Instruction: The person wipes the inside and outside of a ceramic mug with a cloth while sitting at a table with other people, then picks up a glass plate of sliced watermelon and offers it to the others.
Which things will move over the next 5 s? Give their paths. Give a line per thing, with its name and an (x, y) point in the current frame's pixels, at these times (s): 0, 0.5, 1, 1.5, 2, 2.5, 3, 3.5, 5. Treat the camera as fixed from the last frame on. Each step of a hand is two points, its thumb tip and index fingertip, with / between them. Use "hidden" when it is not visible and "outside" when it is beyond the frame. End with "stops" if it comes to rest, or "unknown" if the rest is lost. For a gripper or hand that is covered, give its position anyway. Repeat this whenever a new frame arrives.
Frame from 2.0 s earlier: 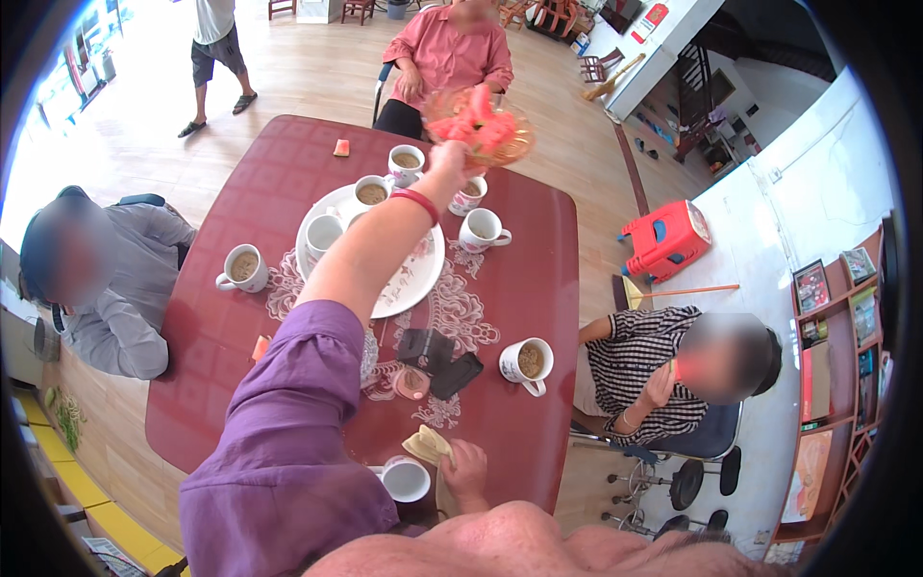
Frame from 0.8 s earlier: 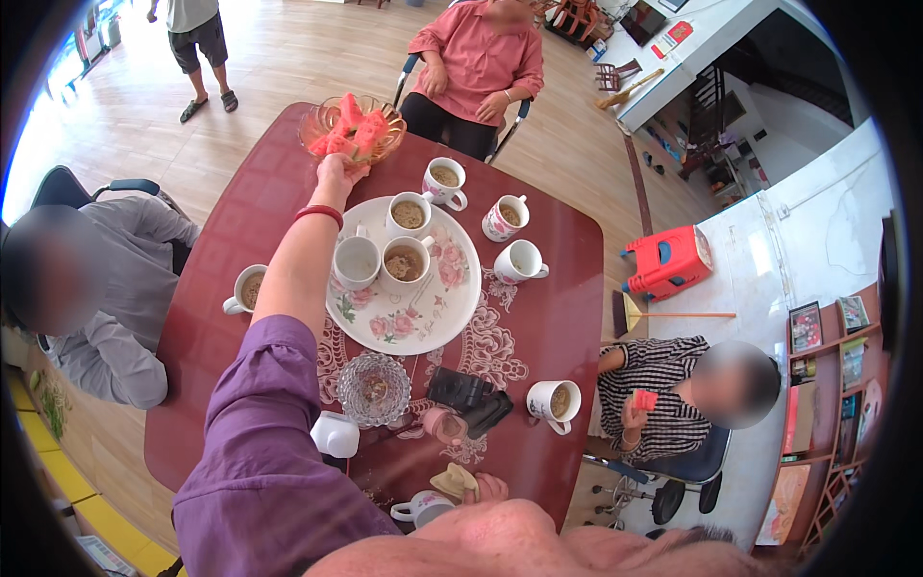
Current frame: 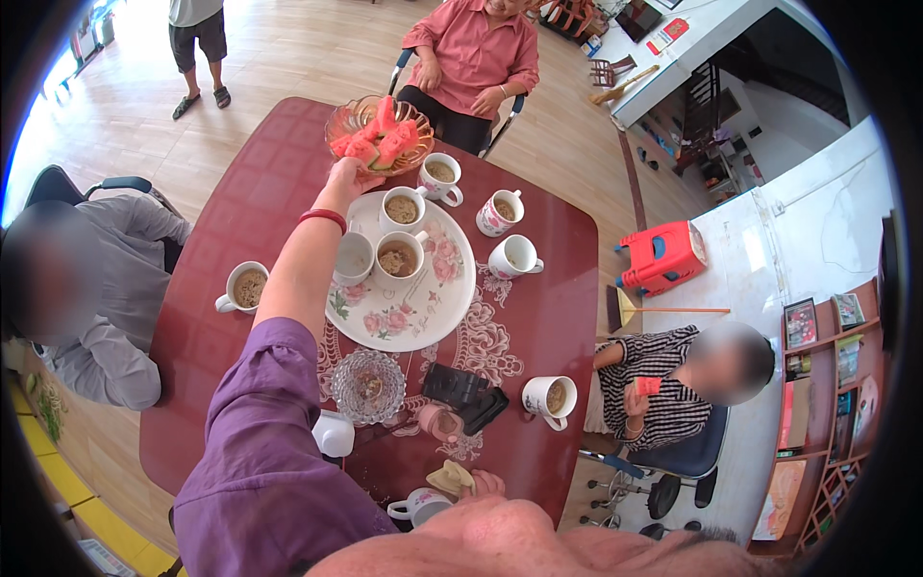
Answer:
glass plate of watermelon slices: (379, 136) (384, 135) (383, 134) (381, 135) (382, 134) (383, 135) (383, 135) (375, 137) (258, 212)
left hand: (365, 165)/(368, 160) (365, 163)/(369, 157) (367, 157)/(369, 155) (366, 159)/(372, 164) (369, 159)/(376, 167) (369, 159)/(377, 168) (369, 160)/(379, 168) (350, 163)/(361, 167) (235, 253)/(244, 249)

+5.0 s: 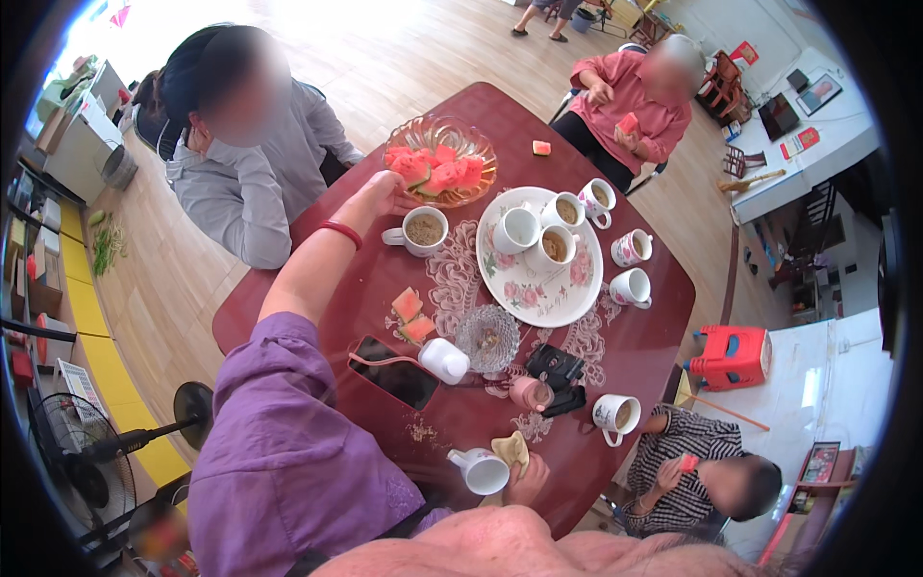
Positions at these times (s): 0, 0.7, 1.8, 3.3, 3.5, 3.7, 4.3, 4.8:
white mug with pink flowers: (483, 472) (483, 472) (434, 510) (326, 488) (330, 486) (324, 485) (320, 479) (312, 478)
pale yellow cloth: (509, 452) (504, 459) (509, 481) (321, 504) (325, 495) (344, 476) (329, 485) (317, 492)
left hand: (406, 185)/(413, 186) (390, 248)/(386, 224) (412, 511)/(405, 505) (321, 482)/(336, 461) (326, 475)/(341, 458) (317, 483)/(336, 456) (314, 457)/(329, 458) (304, 454)/(324, 459)
right hand: (515, 464)/(529, 455) (513, 459)/(527, 450) (536, 481)/(535, 466) (314, 491)/(328, 471) (320, 492)/(322, 477) (317, 491)/(328, 470) (315, 488)/(313, 470) (319, 503)/(313, 490)

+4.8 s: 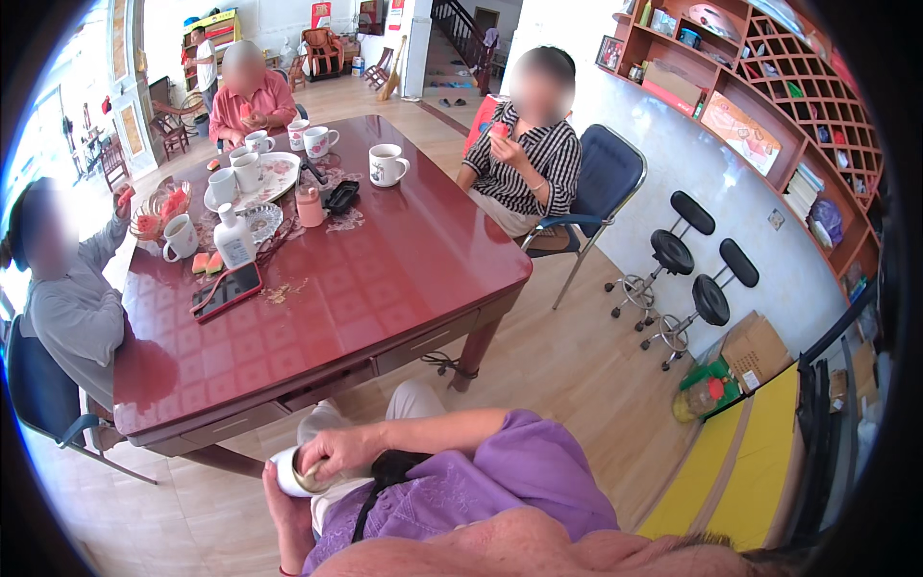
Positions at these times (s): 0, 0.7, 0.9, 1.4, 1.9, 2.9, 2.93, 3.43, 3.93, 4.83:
white mug with pink flowers: (293, 472) (286, 464) (297, 463) (294, 458) (289, 443) (286, 460) (284, 459) (280, 355) (379, 154) (283, 260)
pale yellow cloth: (307, 475) (297, 460) hidden hidden hidden hidden hidden (337, 451) (405, 248) (431, 248)
left hand: (266, 462)/(290, 452) (259, 457)/(280, 445) (269, 451)/(290, 445) (268, 446)/(291, 439) (261, 445)/(288, 431) (250, 459)/(270, 446) (249, 459)/(270, 445) (369, 464)/(356, 437) (410, 265)/(408, 242) (246, 248)/(268, 241)
right hand: (323, 483)/(305, 479) (319, 493)/(298, 482) (324, 493)/(306, 477) (319, 490)/(306, 473) (309, 482)/(301, 461) (318, 500)/(289, 472) (313, 497)/(289, 471) (287, 361)/(269, 346) (394, 159)/(386, 148) (438, 198)/(443, 187)

